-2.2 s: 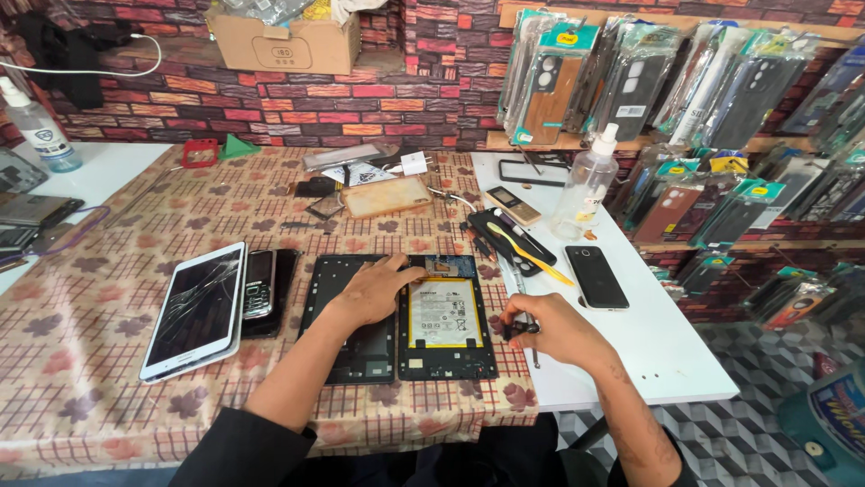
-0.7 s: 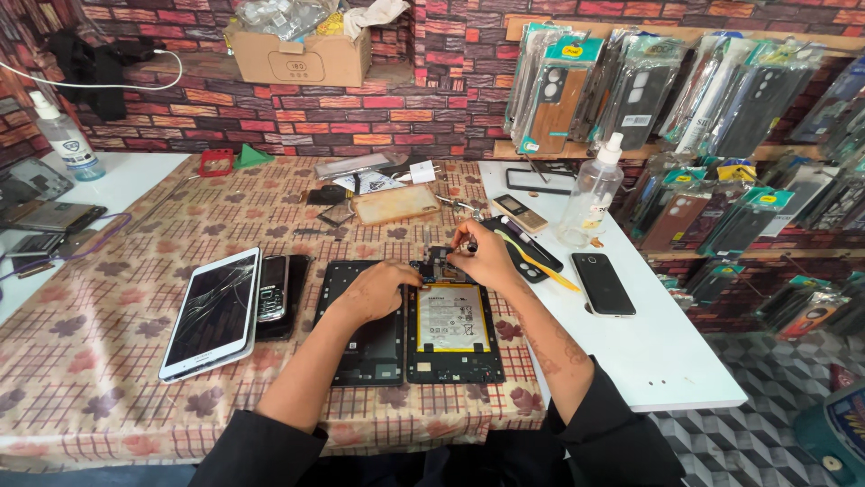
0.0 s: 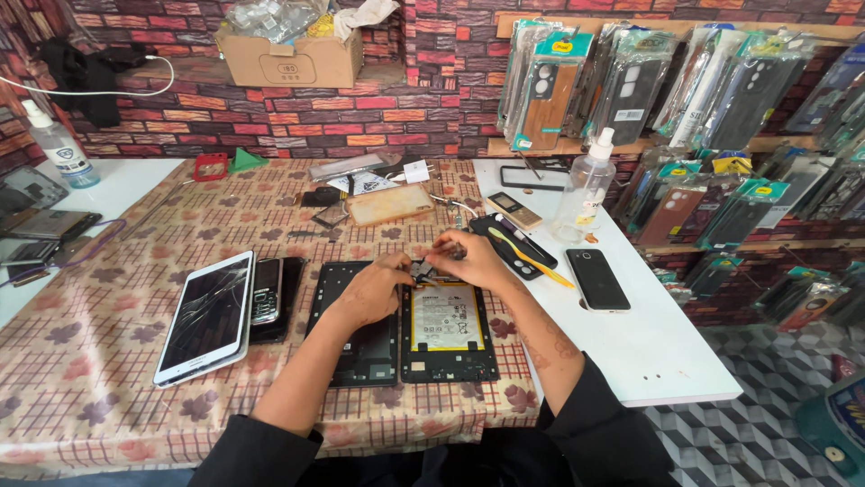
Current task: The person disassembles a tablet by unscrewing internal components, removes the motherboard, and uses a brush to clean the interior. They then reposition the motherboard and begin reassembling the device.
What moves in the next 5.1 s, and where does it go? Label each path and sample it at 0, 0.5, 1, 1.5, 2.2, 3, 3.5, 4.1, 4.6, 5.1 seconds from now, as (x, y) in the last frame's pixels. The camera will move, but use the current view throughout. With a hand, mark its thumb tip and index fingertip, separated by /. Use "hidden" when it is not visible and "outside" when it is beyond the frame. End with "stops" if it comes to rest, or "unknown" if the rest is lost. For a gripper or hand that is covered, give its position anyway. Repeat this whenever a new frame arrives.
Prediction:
silver precision screwdriver: hidden (449, 234) (441, 242) (439, 245) (437, 245) (447, 252) (470, 224) (425, 246) stops
left hand: (387, 292)/(412, 284) (382, 293)/(413, 284) (387, 285)/(410, 276) (386, 290)/(408, 282) (391, 287)/(405, 284) (385, 326)/(377, 261) stops
right hand: (430, 266)/(436, 249) (432, 283)/(426, 253) (433, 284)/(426, 266) (428, 281)/(428, 269) (437, 279)/(428, 267) (438, 278)/(429, 253) (458, 211)/(439, 220) (411, 257)/(412, 251) stops

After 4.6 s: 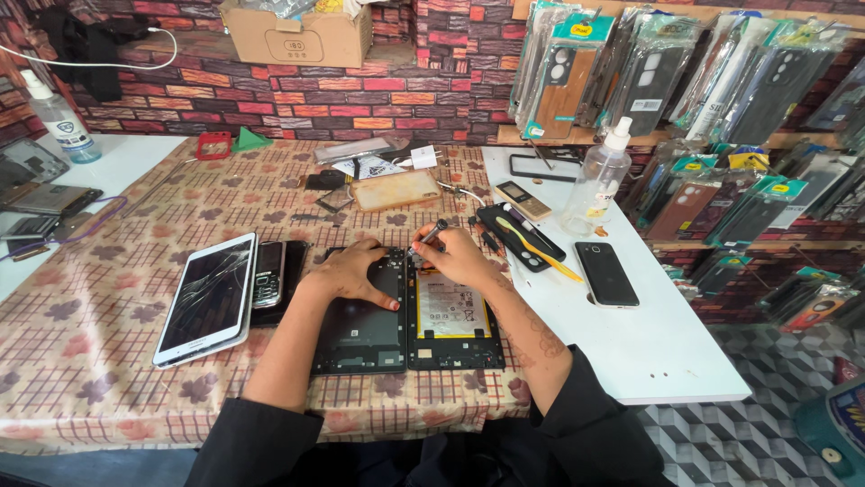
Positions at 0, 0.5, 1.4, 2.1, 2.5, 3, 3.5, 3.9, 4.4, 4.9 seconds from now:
left hand: (392, 314)/(382, 250) (393, 313)/(382, 248) (393, 313)/(382, 249) (391, 311)/(381, 250) (394, 312)/(384, 248) (393, 313)/(394, 256) (394, 305)/(390, 249) (400, 266)/(395, 258) (390, 267)/(389, 261) (391, 276)/(392, 265)

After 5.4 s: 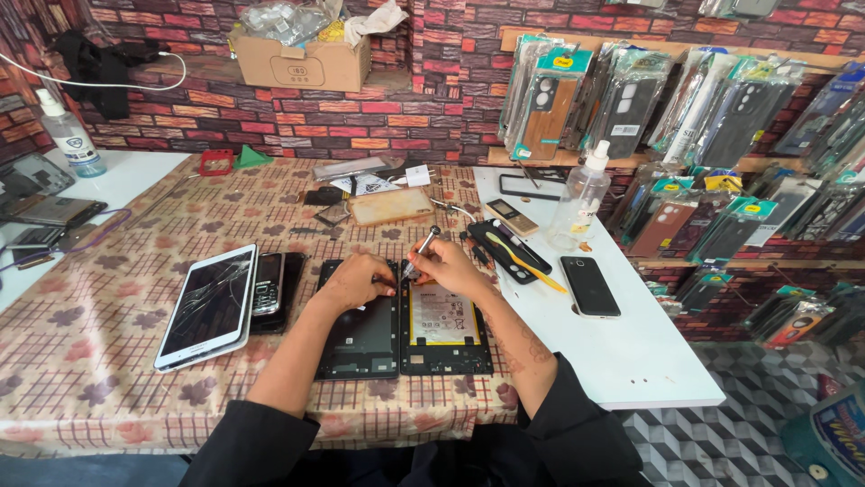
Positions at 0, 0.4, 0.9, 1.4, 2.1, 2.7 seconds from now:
silver precision screwdriver: (423, 248) (422, 248) (419, 250) (417, 253) (417, 254) (457, 227)
left hand: (391, 295)/(391, 284) (390, 290)/(391, 283) (381, 286)/(383, 278) (381, 285)/(382, 278) (381, 286)/(382, 278) (404, 282)/(409, 266)
right hand: (410, 256)/(411, 257) (410, 256)/(410, 257) (406, 260)/(407, 260) (403, 263)/(403, 262) (404, 264)/(404, 264) (444, 231)/(446, 231)

